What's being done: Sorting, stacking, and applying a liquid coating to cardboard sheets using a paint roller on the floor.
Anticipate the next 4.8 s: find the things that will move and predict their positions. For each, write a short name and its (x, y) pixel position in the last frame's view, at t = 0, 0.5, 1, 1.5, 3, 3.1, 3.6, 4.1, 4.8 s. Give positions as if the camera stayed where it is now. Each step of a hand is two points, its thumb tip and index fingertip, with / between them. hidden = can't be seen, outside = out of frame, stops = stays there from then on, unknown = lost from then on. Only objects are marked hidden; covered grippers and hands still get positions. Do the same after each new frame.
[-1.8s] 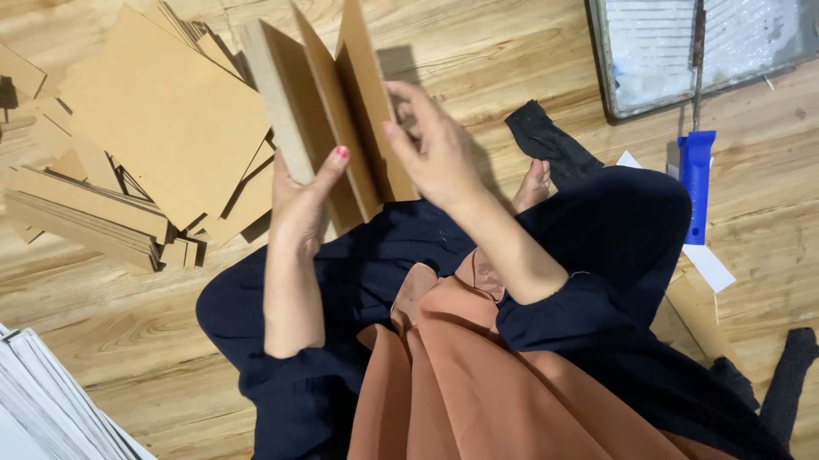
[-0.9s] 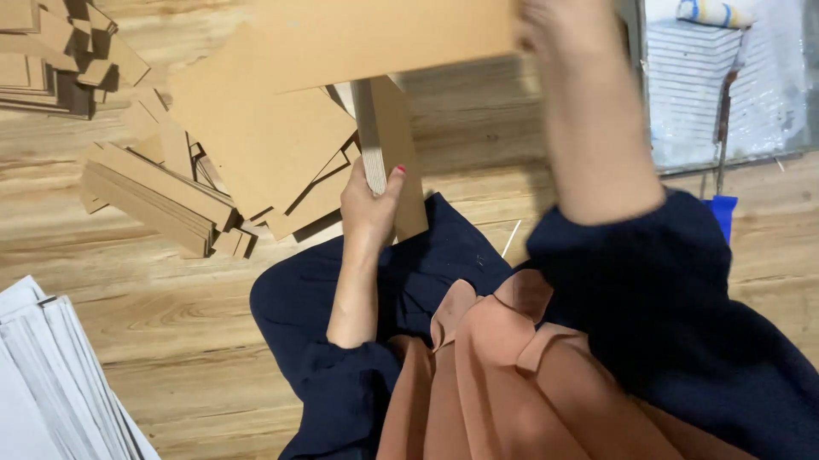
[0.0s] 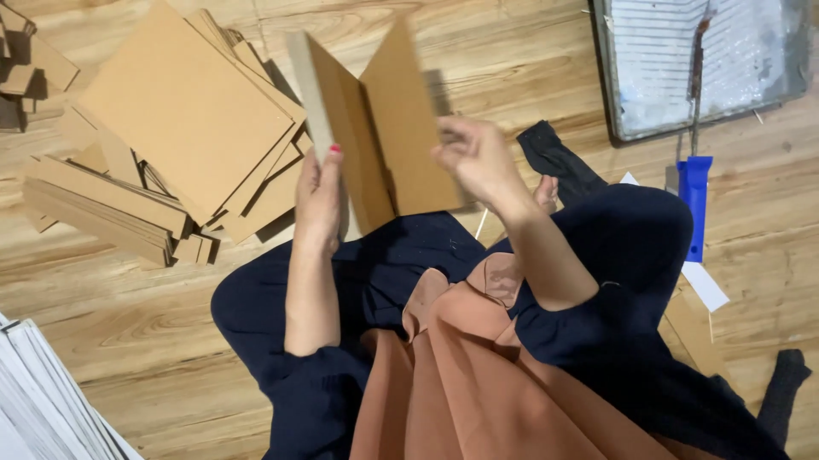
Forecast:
thin stack of cardboard sheets: (338, 134) (335, 135) (333, 138) (326, 143) (271, 154) (228, 125) (249, 118) (392, 135) (425, 137)
thick stack of cardboard sheets: (198, 121) (198, 121) (198, 121) (198, 121) (198, 121) (198, 121) (248, 123) (379, 124) (380, 70)
brown cardboard sheet: (409, 121) (427, 115) (423, 112) (334, 143) (269, 155) (228, 125) (246, 117) (386, 132) (429, 155)
left hand: (334, 146)/(325, 136) (322, 142)/(312, 136) (322, 148)/(311, 141) (324, 168)/(302, 151) (223, 195)/(206, 188) (172, 162)/(160, 160) (183, 125)/(194, 157) (337, 85)/(316, 123) (364, 192)/(319, 110)
right hand: (426, 148)/(431, 120) (479, 124)/(468, 119) (469, 122)/(468, 117) (372, 206)/(358, 167) (317, 150)/(330, 101) (278, 122)/(287, 80) (257, 97)/(287, 94) (408, 119)/(430, 110) (459, 159)/(468, 77)

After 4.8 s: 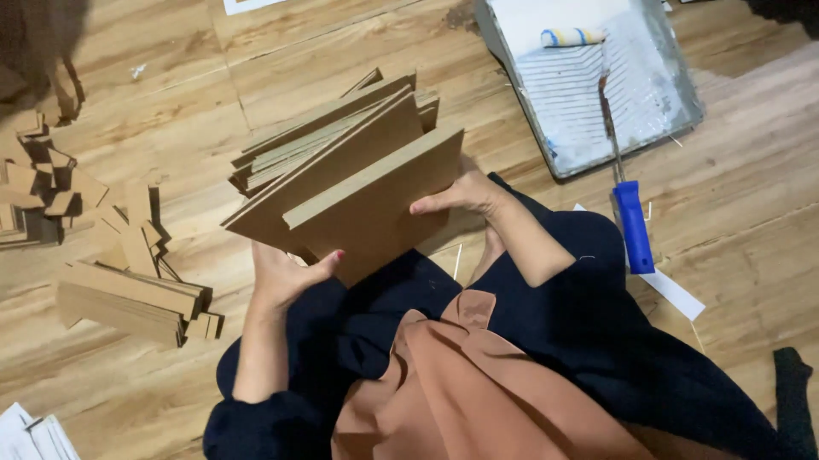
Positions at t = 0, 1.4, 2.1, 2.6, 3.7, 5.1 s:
thick stack of cardboard sheets: (339, 160) (368, 181) (371, 165) (372, 178) (359, 161) (368, 159)
brown cardboard sheet: (384, 217) hidden (369, 162) (369, 173) (355, 159) (361, 156)
bundle of cardboard strips: (131, 294) (131, 294) (131, 294) (131, 294) (131, 294) (331, 220)
left hand: (334, 254)/(291, 196) (356, 235)/(289, 182) (413, 293)/(371, 282) (424, 290)/(391, 295) (336, 193)/(322, 201) (365, 265)/(306, 233)
right hand: (411, 217)/(410, 154) (425, 214)/(424, 186) (439, 152)/(464, 137) (439, 259)/(445, 220) (406, 148)/(408, 138) (344, 247)/(340, 255)

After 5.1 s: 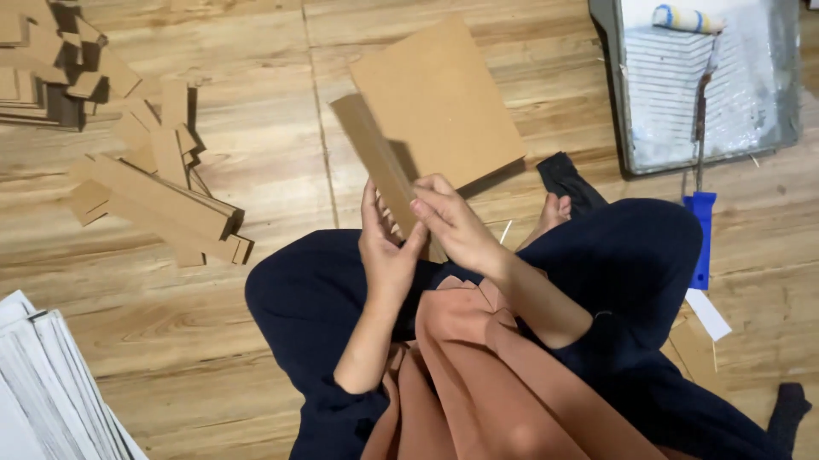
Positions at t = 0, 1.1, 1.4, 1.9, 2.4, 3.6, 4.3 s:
bundle of cardboard strips: (381, 166) (369, 179) (369, 187) (368, 191) (353, 166) (362, 151) (357, 161)
narrow cardboard strip: hidden hidden hidden (371, 174) (412, 114) (381, 120) (392, 125)
left hand: (426, 223)/(371, 176) (396, 206)/(365, 170) (392, 211)/(367, 175) (391, 214)/(365, 177) (381, 186)/(349, 162) (384, 171)/(366, 141) (381, 195)/(353, 156)
right hand: (412, 200)/(403, 207) (387, 189)/(384, 183) (386, 197)/(383, 188) (388, 196)/(385, 188) (431, 126)/(432, 120) (392, 164)/(410, 126) (365, 180)/(364, 164)

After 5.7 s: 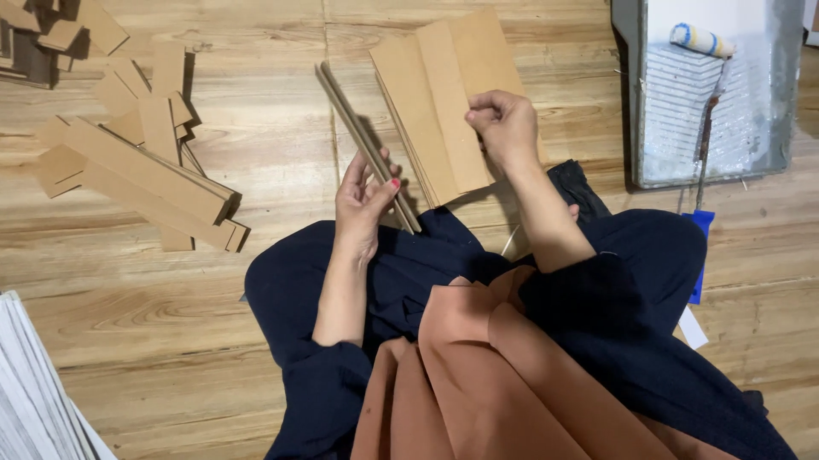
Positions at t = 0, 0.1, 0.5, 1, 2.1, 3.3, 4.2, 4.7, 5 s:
bundle of cardboard strips: (369, 148) (379, 133) (380, 97) (382, 101) (387, 102) (374, 134) (391, 121) (409, 111) (310, 109)
narrow cardboard strip: hidden hidden hidden hidden hidden (493, 86) (480, 98) (492, 96) (492, 96)
narrow cardboard strip: hidden hidden hidden hidden hidden hidden hidden (435, 96) (524, 82)
left hand: (401, 183)/(371, 144) (411, 170)/(378, 129) (410, 142)/(379, 99) (412, 144)/(382, 102) (416, 149)/(384, 102) (407, 159)/(377, 133) (422, 155)/(394, 119) (443, 153)/(406, 114) (355, 146)/(311, 122)
right hand: (473, 113)/(474, 100) (470, 116)/(471, 102) (468, 108)/(466, 97) (468, 118)/(467, 105) (469, 205)/(464, 125) (522, 117)/(523, 113) (470, 133)/(492, 99) (466, 159)/(466, 145) (548, 111)/(551, 107)

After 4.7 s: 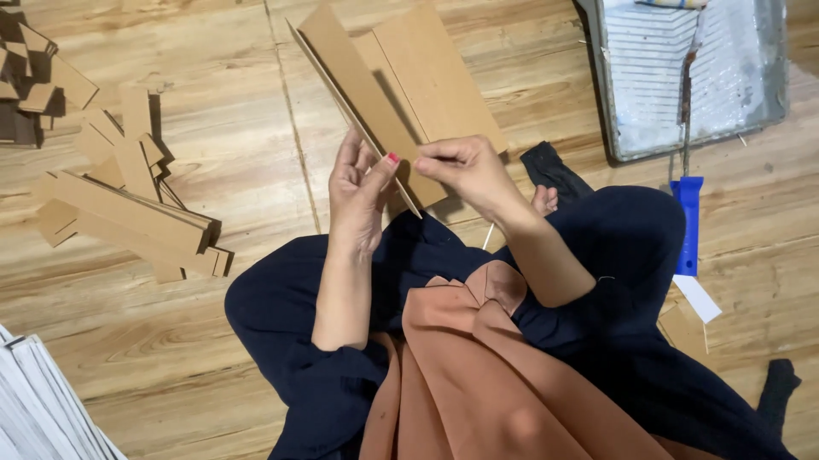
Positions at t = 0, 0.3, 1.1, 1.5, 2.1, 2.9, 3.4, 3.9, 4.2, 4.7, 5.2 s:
thick stack of cardboard sheets: (412, 107) (412, 107) (412, 107) (412, 107) (408, 101) (400, 76) stops
bundle of cardboard strips: (354, 121) (263, 133) (246, 186) stops
narrow cardboard strip: (368, 126) (368, 126) (368, 126) (368, 126) (367, 119) (359, 101) stops
narrow cardboard strip: (397, 102) (397, 102) (397, 102) (397, 102) (391, 104) (386, 81) stops
narrow cardboard strip: (433, 95) (433, 95) (433, 95) (433, 95) (419, 85) (414, 62) stops
narrow cardboard strip: (371, 105) (468, 74) (452, 76) (454, 78) (445, 72) (440, 41) stops
paint roller with blue handle: (685, 123) (685, 123) (685, 123) (685, 123) (685, 123) (696, 125) (695, 170) (682, 163) (705, 148) (541, 153) (477, 132)
left hand: (390, 160)/(353, 125) (312, 163)/(266, 146) (382, 156)/(345, 130) (403, 166)/(343, 136) (418, 194)/(378, 164) (320, 196)/(277, 175) (333, 190)/(305, 174) (340, 190)/(313, 172) (343, 190)/(315, 170) (381, 157)/(357, 129) (391, 159)/(363, 138)
right hand: (413, 162)/(412, 148) (498, 100)/(501, 94) (463, 119)/(486, 88) (473, 119)/(493, 82) (463, 163)/(476, 129) (682, 209)/(722, 174) (698, 236)/(729, 214) (675, 170)/(724, 133) (702, 165)/(718, 117) (549, 159)/(529, 110) (466, 140)/(441, 96)

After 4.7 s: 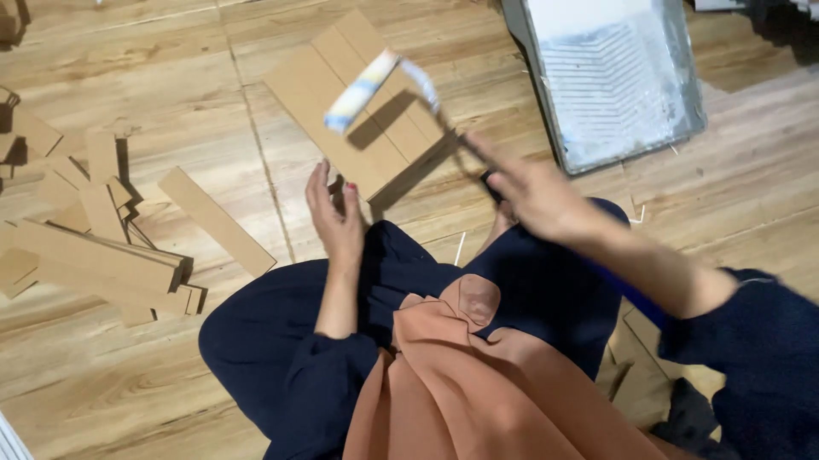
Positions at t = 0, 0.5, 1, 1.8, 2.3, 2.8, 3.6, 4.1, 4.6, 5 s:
narrow cardboard strip: (371, 95) (371, 95) (371, 95) (371, 95) (371, 95) (371, 95) (371, 95) (371, 95) (378, 92) (340, 119)
paint roller with blue handle: (493, 172) (432, 158) (453, 196) (395, 138) (482, 160) (493, 176) (549, 215) (542, 224) (552, 242) (548, 220)
left hand: (347, 186)/(322, 161) (357, 187)/(330, 169) (356, 185)/(335, 175) (358, 186)/(337, 178) (355, 187)/(334, 175) (352, 185)/(332, 176) (351, 184)/(332, 176) (352, 182)/(333, 175) (349, 182)/(328, 175) (376, 169)/(318, 136)
right hand: (497, 177)/(474, 135) (424, 165)/(398, 127) (454, 205)/(421, 161) (380, 131)/(358, 97) (474, 157)/(441, 116) (495, 189)/(462, 126) (546, 205)/(511, 171) (542, 224)/(509, 178) (558, 239)/(524, 201) (543, 217)/(520, 178)

